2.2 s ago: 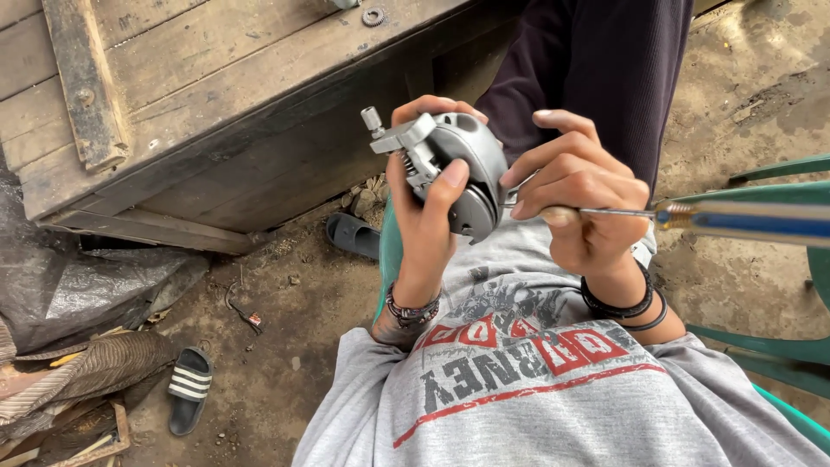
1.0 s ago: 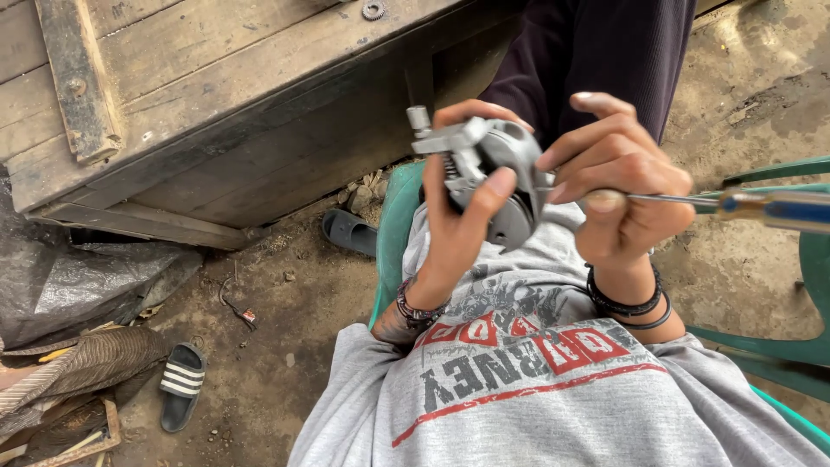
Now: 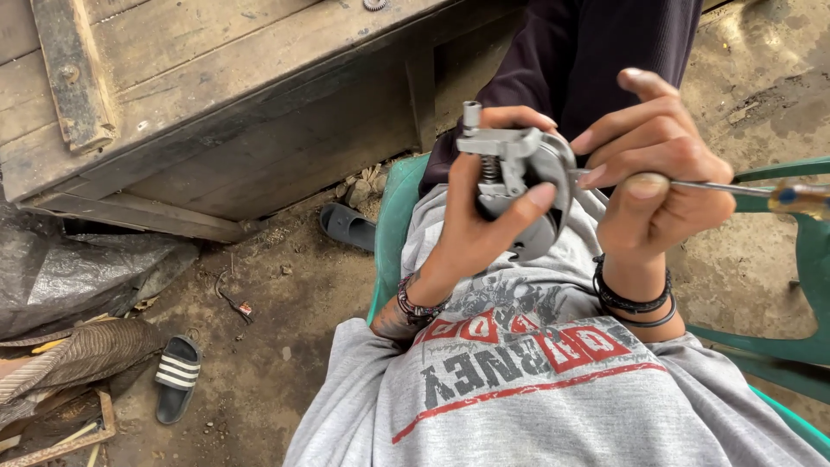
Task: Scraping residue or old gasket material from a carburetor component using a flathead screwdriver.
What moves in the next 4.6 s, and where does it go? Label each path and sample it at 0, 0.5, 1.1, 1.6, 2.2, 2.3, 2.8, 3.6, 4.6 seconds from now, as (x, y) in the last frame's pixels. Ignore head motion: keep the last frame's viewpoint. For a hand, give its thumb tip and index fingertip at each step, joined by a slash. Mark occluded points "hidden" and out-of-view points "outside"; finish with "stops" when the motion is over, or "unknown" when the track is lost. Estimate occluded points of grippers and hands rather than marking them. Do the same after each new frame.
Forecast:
silver metal carburetor component: (521, 179) (538, 190) (451, 156) (398, 150) (409, 151) (399, 149) (441, 157) (438, 156) (471, 150)
blue-handled flathead screwdriver: (765, 195) (772, 194) (669, 210) (579, 227) (607, 230) (571, 225) (657, 229) (640, 168) (710, 179)
left hand: (549, 181)/(546, 129) (572, 203)/(573, 156) (460, 145)/(448, 96) (380, 154)/(367, 104) (391, 153)/(380, 102) (383, 152)/(366, 100) (433, 158)/(422, 104) (435, 159)/(419, 104) (481, 150)/(472, 92)
right hand: (654, 176)/(597, 177) (656, 172)/(601, 173) (565, 204)/(526, 204) (495, 221)/(465, 222) (516, 222)/(483, 220) (491, 223)/(461, 221) (556, 212)/(516, 205) (516, 169)/(493, 181) (582, 177)/(542, 181)

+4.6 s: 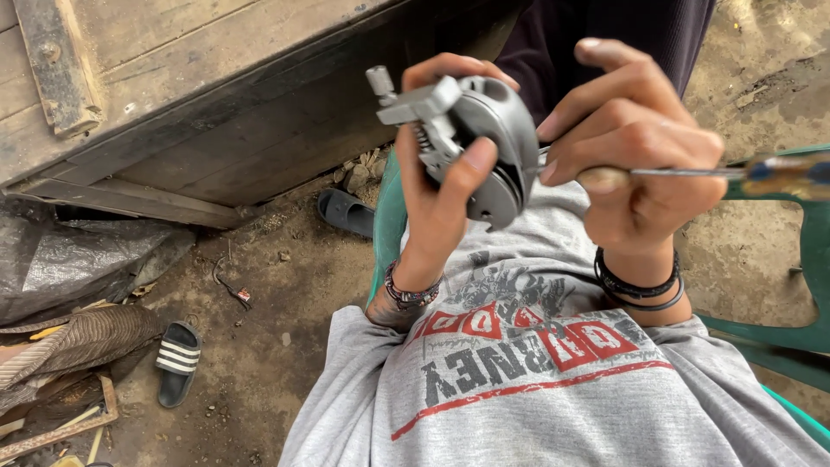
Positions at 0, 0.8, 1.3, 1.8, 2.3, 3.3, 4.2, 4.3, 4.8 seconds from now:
silver metal carburetor component: (475, 140) (514, 141) (512, 93) (524, 120) (495, 133) (483, 134) (560, 174) (539, 165) (555, 167)
blue-handled flathead screwdriver: (739, 174) (785, 165) (774, 178) (772, 163) (762, 200) (729, 190) (780, 169) (786, 178) (794, 166)
left hand: (486, 140)/(476, 75) (543, 151)/(542, 76) (542, 106)/(526, 19) (555, 129)/(551, 54) (510, 136)/(501, 66) (496, 135)/(478, 70) (591, 183)/(593, 121) (571, 170)/(567, 104) (594, 180)/(592, 113)
right hand: (597, 172)/(551, 173) (679, 155)/(600, 154) (690, 180)/(608, 168) (707, 152)/(626, 155) (635, 194)/(572, 189) (612, 187)/(551, 196) (732, 159)/(650, 167) (706, 171)/(624, 179) (676, 157)/(612, 163)

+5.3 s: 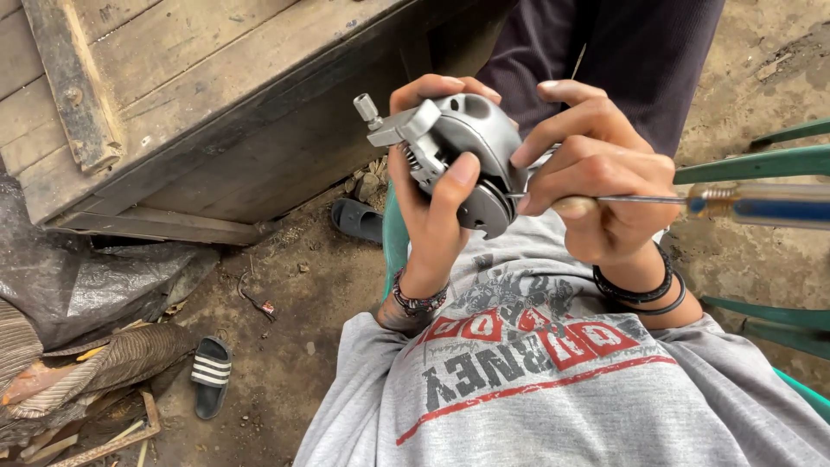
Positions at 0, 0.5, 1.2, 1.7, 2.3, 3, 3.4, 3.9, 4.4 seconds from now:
blue-handled flathead screwdriver: (687, 200) (700, 196) (726, 144) (726, 158) (721, 173) (717, 165) (719, 180) (713, 189) (721, 173)
left hand: (469, 157)/(454, 92) (476, 162)/(463, 99) (464, 166)/(460, 99) (472, 166)/(466, 103) stops
right hand: (572, 201)/(529, 207) (585, 208)/(532, 197) (609, 165)/(556, 179) (608, 173)/(552, 185) (605, 171)/(550, 180) (598, 181)/(543, 185) (597, 188)/(546, 193) (591, 195)/(534, 197) (590, 191)/(541, 198)

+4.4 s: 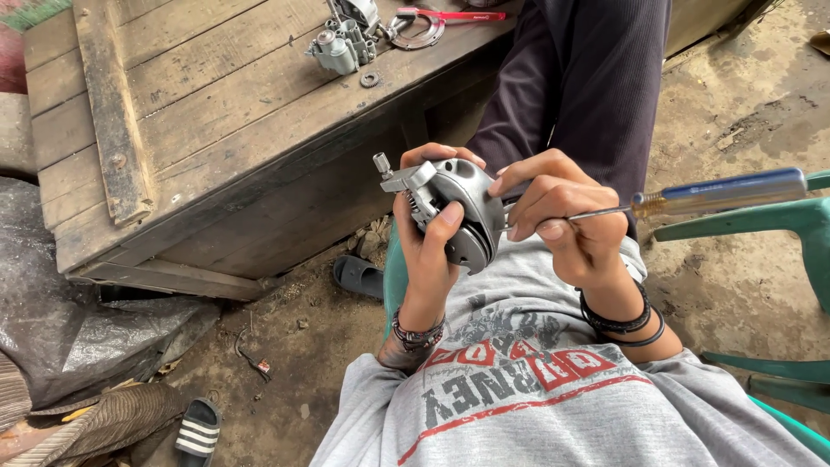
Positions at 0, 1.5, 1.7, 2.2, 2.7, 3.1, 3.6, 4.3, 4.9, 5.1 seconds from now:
silver metal carburetor component: (451, 201) (451, 205) (453, 205) (454, 203) (455, 206) (456, 206) (460, 205) (475, 251) (459, 245) (461, 247)
blue-handled flathead screwdriver: (641, 205) (637, 216) (630, 227) (633, 207) (638, 204) (636, 210) (646, 197) (677, 203) (669, 242) (721, 238)
left hand: (456, 202)/(454, 161) (455, 205)/(449, 159) (456, 206)/(451, 160) (456, 205)/(448, 159) (457, 208)/(452, 163) (454, 209)/(453, 162) (467, 208)/(464, 162) (501, 282)/(483, 225) (472, 274)/(457, 215) (478, 279)/(465, 221)
right hand: (547, 219)/(516, 232) (550, 226)/(508, 231) (548, 229)/(502, 228) (547, 229)/(511, 234) (558, 207)/(514, 212) (558, 206)/(513, 210) (558, 217)/(517, 226) (598, 222)/(549, 240) (582, 255)/(532, 272) (644, 249)/(585, 264)

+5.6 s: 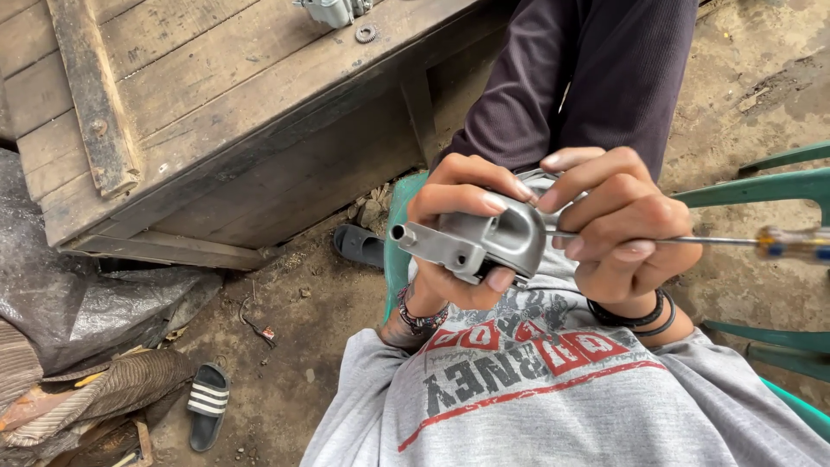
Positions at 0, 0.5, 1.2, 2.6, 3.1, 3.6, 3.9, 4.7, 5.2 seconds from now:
silver metal carburetor component: (485, 237) (467, 232) (469, 230) (465, 228) (374, 210) (382, 211) (388, 215) (417, 213) (445, 220)
blue-handled flathead screwdriver: (752, 243) (791, 257) (781, 279) (758, 387) (465, 227) (651, 262) (659, 258) (681, 247) (670, 263)
left hand: (510, 275)/(494, 209) (487, 269)/(468, 203) (487, 264)/(473, 201) (484, 264)/(468, 196) (395, 235)/(362, 176) (393, 233)/(360, 172) (398, 237)/(368, 177) (430, 240)/(405, 170) (460, 251)/(444, 180)
right hand: (641, 245)/(580, 248) (727, 251)/(660, 252) (645, 268)/(614, 277) (603, 309)/(623, 318) (472, 247)/(511, 257) (585, 281)/(563, 283) (541, 233)/(566, 265) (588, 243)/(537, 230) (580, 260)/(522, 261)

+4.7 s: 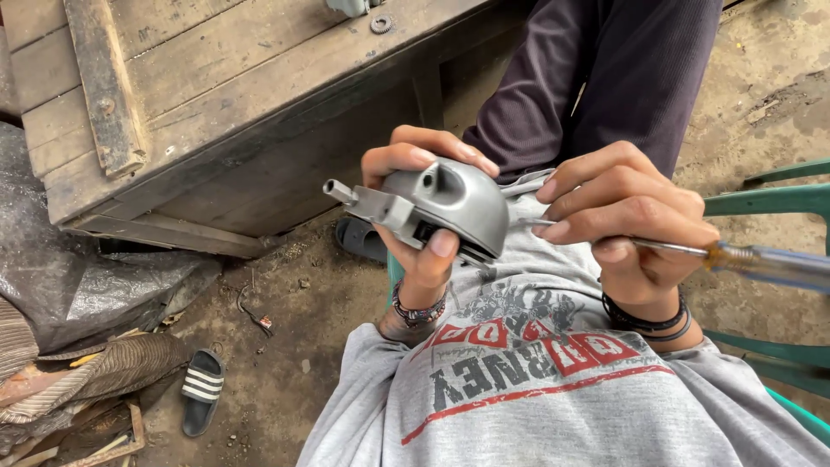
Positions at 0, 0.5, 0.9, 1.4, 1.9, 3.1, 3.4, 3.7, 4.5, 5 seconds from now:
silver metal carburetor component: (438, 208) (466, 217) (471, 217) (473, 218) (471, 222) (475, 213) stops
blue-handled flathead screwdriver: (708, 254) (695, 270) (698, 262) (702, 267) (702, 263) (717, 252) (714, 253) (711, 255) (726, 253) (709, 269)
left hand: (452, 235)/(427, 163) (481, 249)/(467, 176) (485, 249)/(474, 175) (489, 249)/(478, 178) (484, 251)/(476, 177) (485, 241)/(475, 171) (486, 241)/(476, 172) (490, 238)/(479, 168) stops
right hand: (613, 246)/(557, 231) (603, 263)/(539, 262) (614, 252)/(551, 238) (616, 259)/(547, 251) (615, 259)/(547, 248) (621, 254)/(548, 264) (620, 256)/(550, 262) (621, 251)/(549, 249) (626, 256)/(555, 255) (615, 259)/(547, 251)

